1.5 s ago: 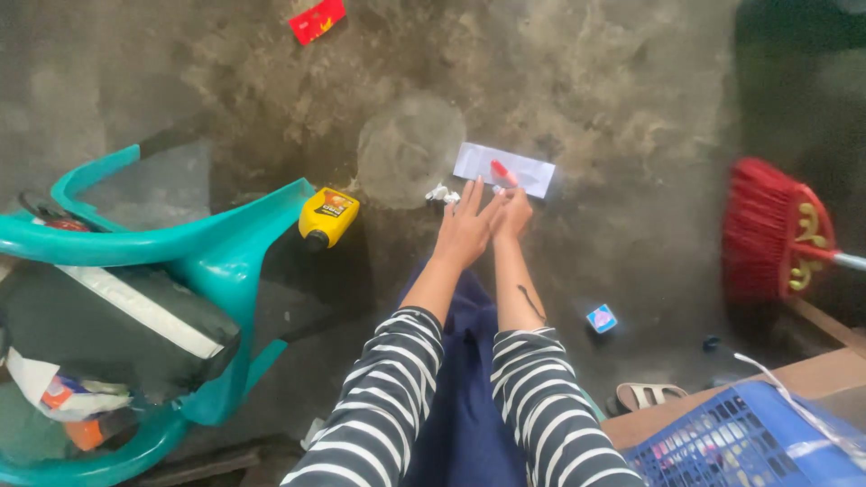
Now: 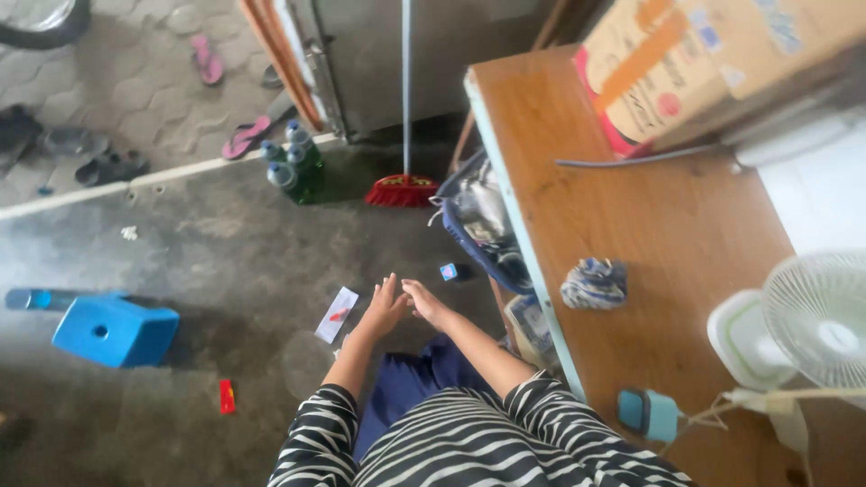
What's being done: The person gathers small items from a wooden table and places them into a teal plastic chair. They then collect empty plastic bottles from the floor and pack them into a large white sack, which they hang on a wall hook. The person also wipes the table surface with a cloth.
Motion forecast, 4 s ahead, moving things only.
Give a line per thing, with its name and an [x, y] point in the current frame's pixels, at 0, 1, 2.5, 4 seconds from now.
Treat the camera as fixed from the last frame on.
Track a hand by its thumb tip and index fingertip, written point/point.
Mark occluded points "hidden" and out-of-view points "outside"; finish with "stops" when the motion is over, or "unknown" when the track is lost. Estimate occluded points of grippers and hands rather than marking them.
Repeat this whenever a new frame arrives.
thin gray rod: [636, 160] [636, 160] [640, 225] outside
blue and white checkered cloth: [594, 284] [608, 270] [626, 270] [626, 270]
left hand: [408, 296]/[394, 275] [588, 247]/[599, 232] [636, 222]/[633, 218] outside
right hand: [404, 282]/[402, 278] [577, 257]/[601, 241] [614, 223]/[628, 233] outside

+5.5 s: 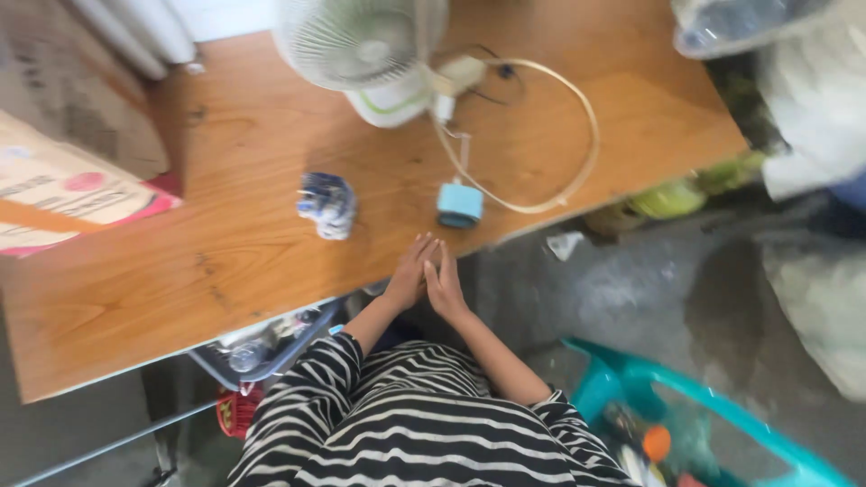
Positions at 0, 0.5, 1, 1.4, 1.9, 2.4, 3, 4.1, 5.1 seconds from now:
blue and white checkered cloth: [327, 204] [326, 197] [383, 236] [468, 249] [600, 256] [611, 209] [620, 150] stops
small blue bottle cap: [505, 70] [505, 70] [505, 70] [505, 70] [505, 70] [505, 70] [505, 70] [531, 76] [714, 210]
left hand: [431, 273]/[438, 239] [323, 235]/[320, 210] [381, 224]/[379, 216] [476, 213]/[470, 214] [621, 224]/[611, 226] [634, 173]/[625, 174] [548, 121]/[541, 117] [537, 81]/[532, 69] [716, 213]/[719, 209]
right hand: [426, 264]/[442, 243] [345, 229]/[335, 202] [390, 221]/[393, 218] [475, 241]/[484, 237] [614, 261]/[626, 248] [644, 195]/[647, 195] [610, 134]/[620, 131] [555, 48]/[544, 42] [738, 204]/[755, 193]

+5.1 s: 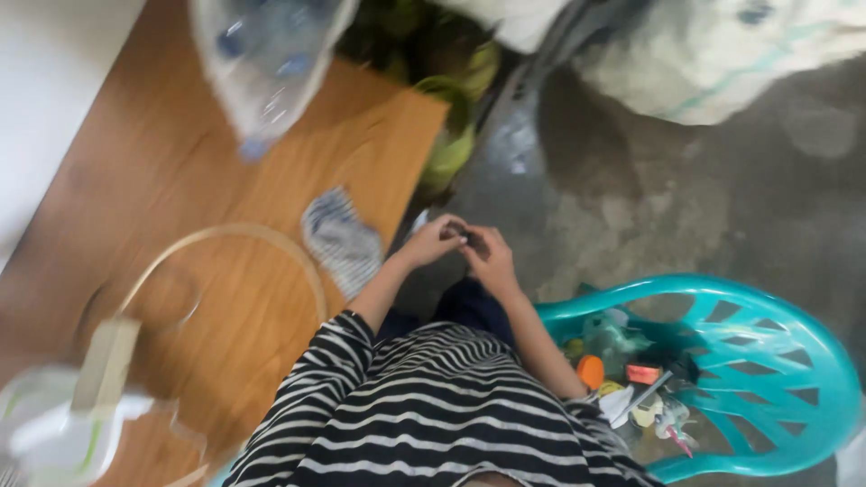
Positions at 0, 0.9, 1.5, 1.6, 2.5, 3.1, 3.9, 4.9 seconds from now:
small blue bottle cap: [460, 235] [684, 190] [830, 38] [847, 13] hidden hidden hidden hidden
left hand: [462, 243]/[464, 227] [693, 175]/[695, 178] [841, 24]/[844, 29] [856, 3]/[856, 7] outside outside outside outside
right hand: [462, 249]/[465, 229] [696, 187]/[702, 187] [844, 25]/[854, 31] [862, 2]/outside outside outside outside outside

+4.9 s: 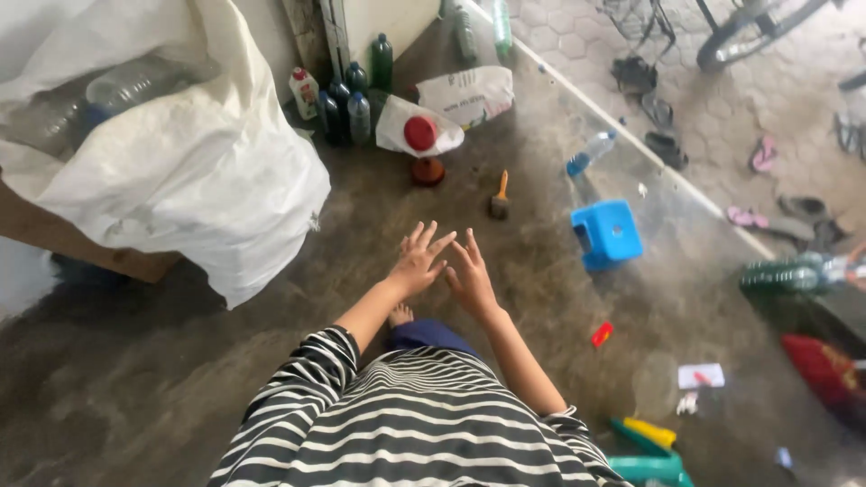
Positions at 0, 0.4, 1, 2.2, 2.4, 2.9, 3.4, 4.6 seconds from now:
small white sack with green handles: [410, 129] [410, 129] [410, 129] [410, 129] [410, 128] [410, 113] [401, 94] [409, 113]
white sack printed PERHATIAN with red handles: [467, 95] [467, 95] [467, 95] [467, 95] [467, 95] [474, 89] [455, 64] [462, 81]
large clear plastic bottle with blue cap: hidden hidden [375, 97] [375, 97] [375, 97] [375, 97] [375, 97] [400, 76]
left hand: [443, 264]/[455, 235] [411, 145]/[417, 113] [400, 67]/[409, 41] [394, 107]/[382, 101] [396, 117]/[379, 114] [410, 98]/[406, 108] [436, 85]/[431, 87] [409, 56]/[405, 84]
right hand: [448, 271]/[448, 240] [420, 155]/[415, 123] [398, 59]/[395, 32] [414, 106]/[410, 103] [421, 112]/[411, 106] [431, 111]/[433, 105] [417, 72]/[426, 77] [430, 92]/[428, 91]

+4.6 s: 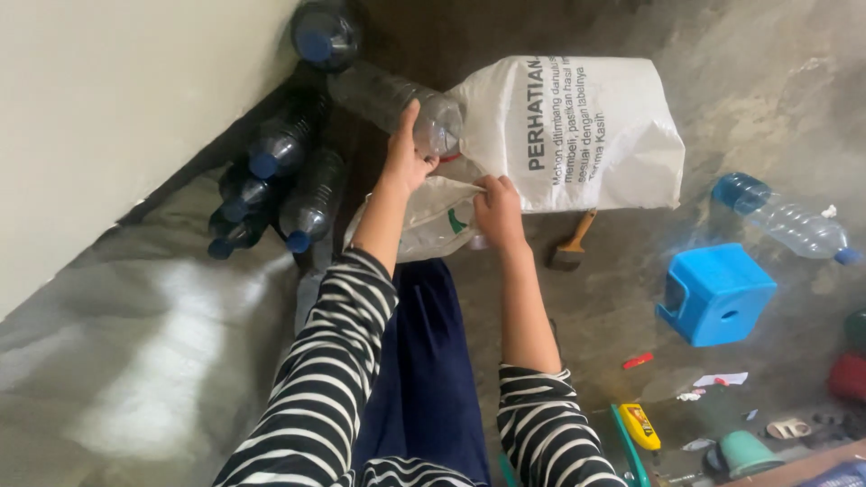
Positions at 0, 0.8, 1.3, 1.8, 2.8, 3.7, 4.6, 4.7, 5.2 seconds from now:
small white sack with green handles: [426, 219] [457, 295] outside outside outside outside outside outside outside
white sack printed PERHATIAN with red handles: [568, 135] [750, 291] outside outside outside outside outside outside outside
large clear plastic bottle with blue cap: [399, 108] outside hidden hidden outside outside stops
left hand: [421, 89]/[414, 119] outside/[492, 435] outside unknown
right hand: [479, 198]/[474, 186] [668, 441]/[647, 393] outside outside outside outside outside outside outside

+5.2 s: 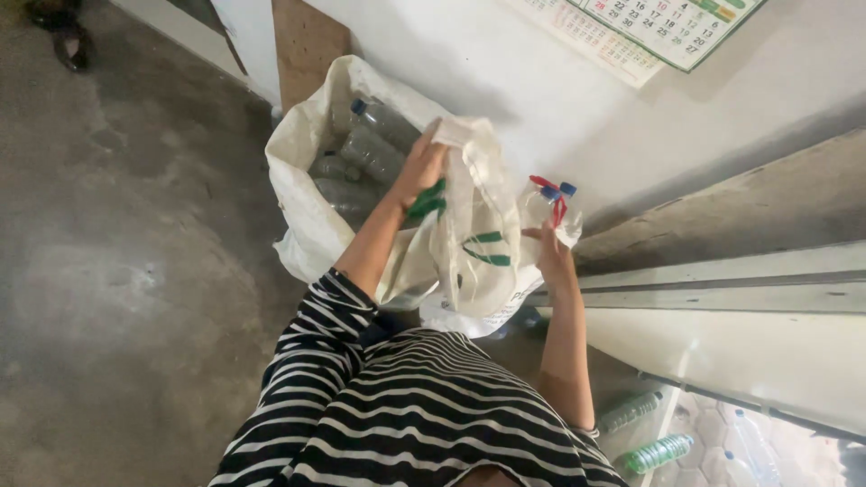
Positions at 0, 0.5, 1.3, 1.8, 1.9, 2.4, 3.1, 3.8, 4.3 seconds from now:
small white sack with green handles: [474, 216] [438, 160] [434, 114] [451, 117] [443, 113] [422, 117] [371, 70] [403, 71] [341, 50]
white sack printed PERHATIAN with red handles: [521, 277] [474, 269] [485, 228] [485, 233] [487, 226] [480, 209] [478, 186] [500, 219] [493, 204]
left hand: [448, 137]/[441, 122] [428, 115]/[433, 95] [375, 94]/[359, 68] [396, 107]/[401, 112] [390, 110]/[394, 103] [382, 129]/[373, 70] [338, 19]/outside [398, 57]/[383, 31] outside/[315, 14]
right hand: [550, 218]/[525, 230] [452, 200]/[467, 175] [486, 136]/[494, 139] [501, 133]/[527, 120] [501, 127]/[534, 122] [462, 128]/[463, 111] [489, 127]/[495, 122] [453, 148]/[456, 142] [410, 200]/[431, 158]

